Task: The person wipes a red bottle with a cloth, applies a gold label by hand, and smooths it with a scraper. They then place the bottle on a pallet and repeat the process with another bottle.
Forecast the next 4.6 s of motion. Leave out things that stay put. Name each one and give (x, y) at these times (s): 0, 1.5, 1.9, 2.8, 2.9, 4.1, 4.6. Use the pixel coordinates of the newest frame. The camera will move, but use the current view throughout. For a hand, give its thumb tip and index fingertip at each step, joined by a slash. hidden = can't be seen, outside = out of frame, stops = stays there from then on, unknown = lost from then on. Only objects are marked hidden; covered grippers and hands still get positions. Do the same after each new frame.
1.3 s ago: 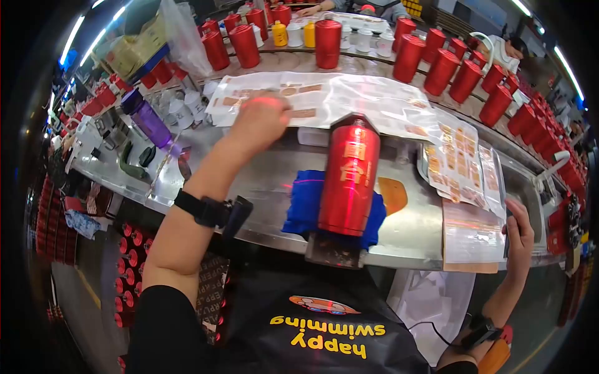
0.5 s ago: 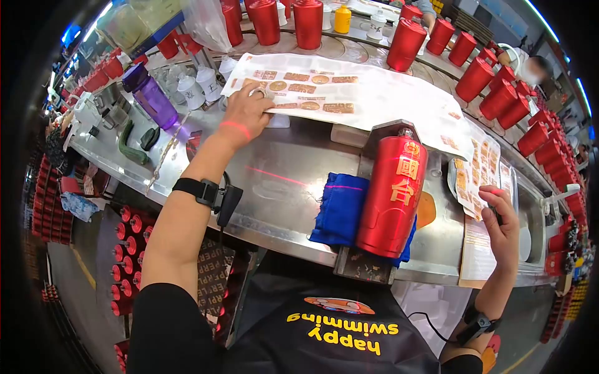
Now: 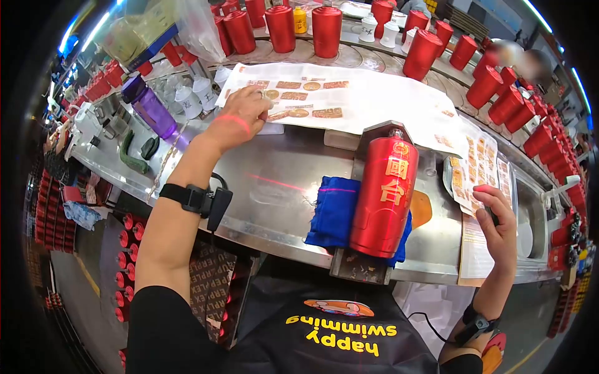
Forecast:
gold label strip with round emblem: (298, 113) (370, 123) (378, 71) (438, 122) (445, 132) (378, 215) (379, 216)
left hand: (259, 119)/(264, 113) (397, 94)/(403, 91) (367, 68)/(358, 68) (371, 260)/(372, 191) (372, 266)/(372, 188) (357, 211)/(354, 216) (357, 207)/(355, 213)
right hand: (478, 210)/(477, 196) (411, 72)/(406, 65) (424, 69)/(426, 68) (467, 123)/(473, 130) (477, 143)/(483, 151) (416, 237)/(414, 236) (415, 232)/(414, 231)

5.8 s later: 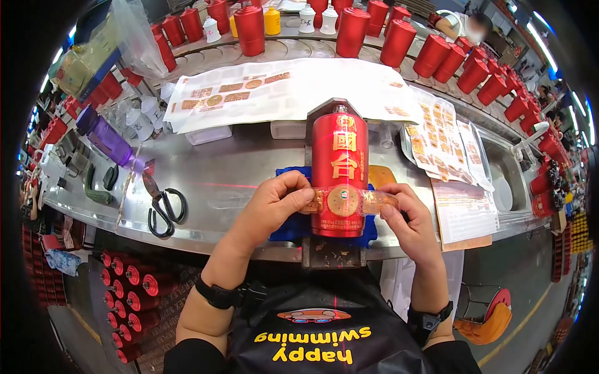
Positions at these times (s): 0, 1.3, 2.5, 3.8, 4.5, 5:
right hand: (383, 209)/(381, 209) (384, 211)/(371, 199) (371, 208)/(368, 204) (373, 207)/(366, 200) stops

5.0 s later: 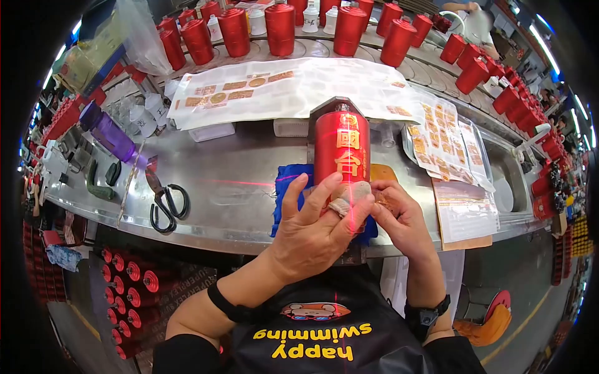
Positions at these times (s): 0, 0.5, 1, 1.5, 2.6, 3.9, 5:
gold label strip with round emblem: (352, 201) (360, 198) (341, 198) (335, 197) (339, 197) (339, 197) (333, 198)
left hand: (348, 230)/(364, 197) (343, 228)/(357, 194) (346, 234)/(336, 181) (345, 233)/(328, 176) (345, 233)/(334, 177) (344, 234)/(334, 178) (355, 226)/(320, 157)

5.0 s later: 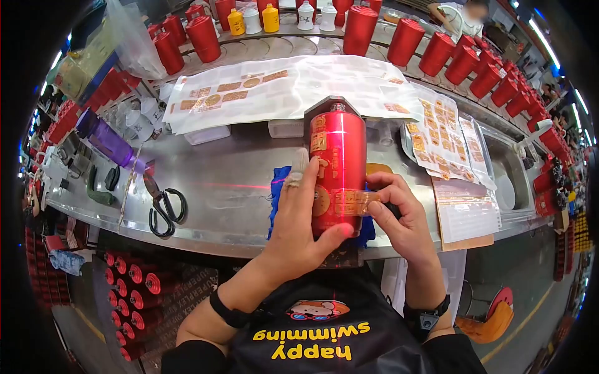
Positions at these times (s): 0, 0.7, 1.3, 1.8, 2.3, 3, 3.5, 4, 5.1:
gold label strip with round emblem: (328, 201) (333, 199) (330, 200) (337, 200) (341, 200) (340, 201) (342, 200) (339, 201) (330, 201)
left hand: (349, 230)/(313, 160) (342, 199)/(311, 145) (342, 201)/(310, 147) (335, 188)/(307, 145) (326, 196)/(327, 183) (331, 189)/(325, 181) (334, 190)/(328, 186) (333, 187)/(325, 184) (350, 215)/(330, 183)

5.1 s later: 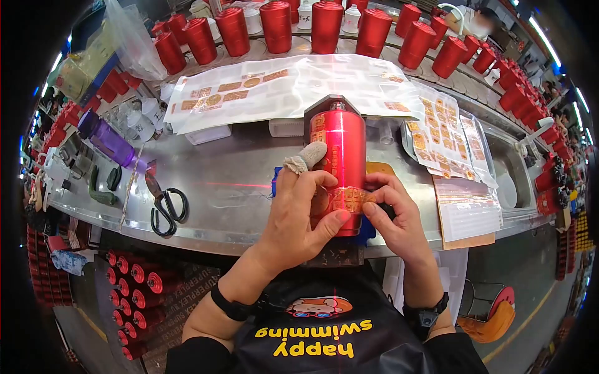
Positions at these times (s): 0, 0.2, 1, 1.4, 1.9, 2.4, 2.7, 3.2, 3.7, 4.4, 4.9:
left hand: (348, 213)/(329, 181) (352, 222)/(334, 178) (344, 222)/(323, 167) (324, 186)/(311, 150) (330, 191)/(309, 148) (329, 195)/(309, 149) (331, 196)/(308, 148) (332, 183)/(307, 144) (337, 189)/(308, 144) (340, 195)/(307, 145) (328, 192)/(306, 150)

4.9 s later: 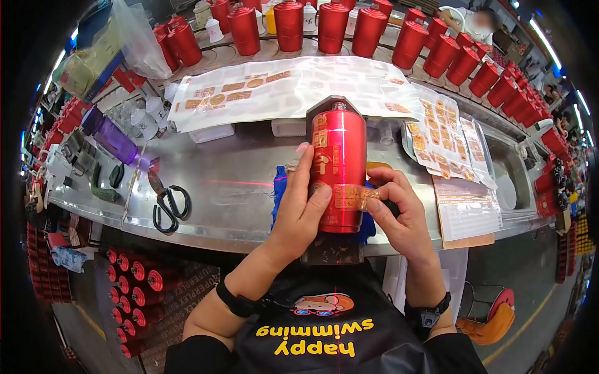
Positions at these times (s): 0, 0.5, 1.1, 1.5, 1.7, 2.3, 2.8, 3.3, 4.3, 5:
left hand: (328, 189)/(308, 149) (317, 187)/(306, 155) (337, 190)/(307, 152) (341, 188)/(308, 151) (338, 185)/(308, 151) (334, 209)/(308, 162) (330, 245)/(336, 210) (330, 251)/(342, 220) (338, 201)/(306, 157) (338, 194)/(310, 154)
right hand: (366, 204)/(371, 202) (353, 207)/(359, 203) (370, 201)/(374, 201) (369, 200)/(372, 200) (368, 200)/(370, 199) (366, 200)/(368, 201) (364, 201)/(367, 200) (364, 201)/(367, 201) (371, 200)/(371, 202) (367, 195)/(369, 197)

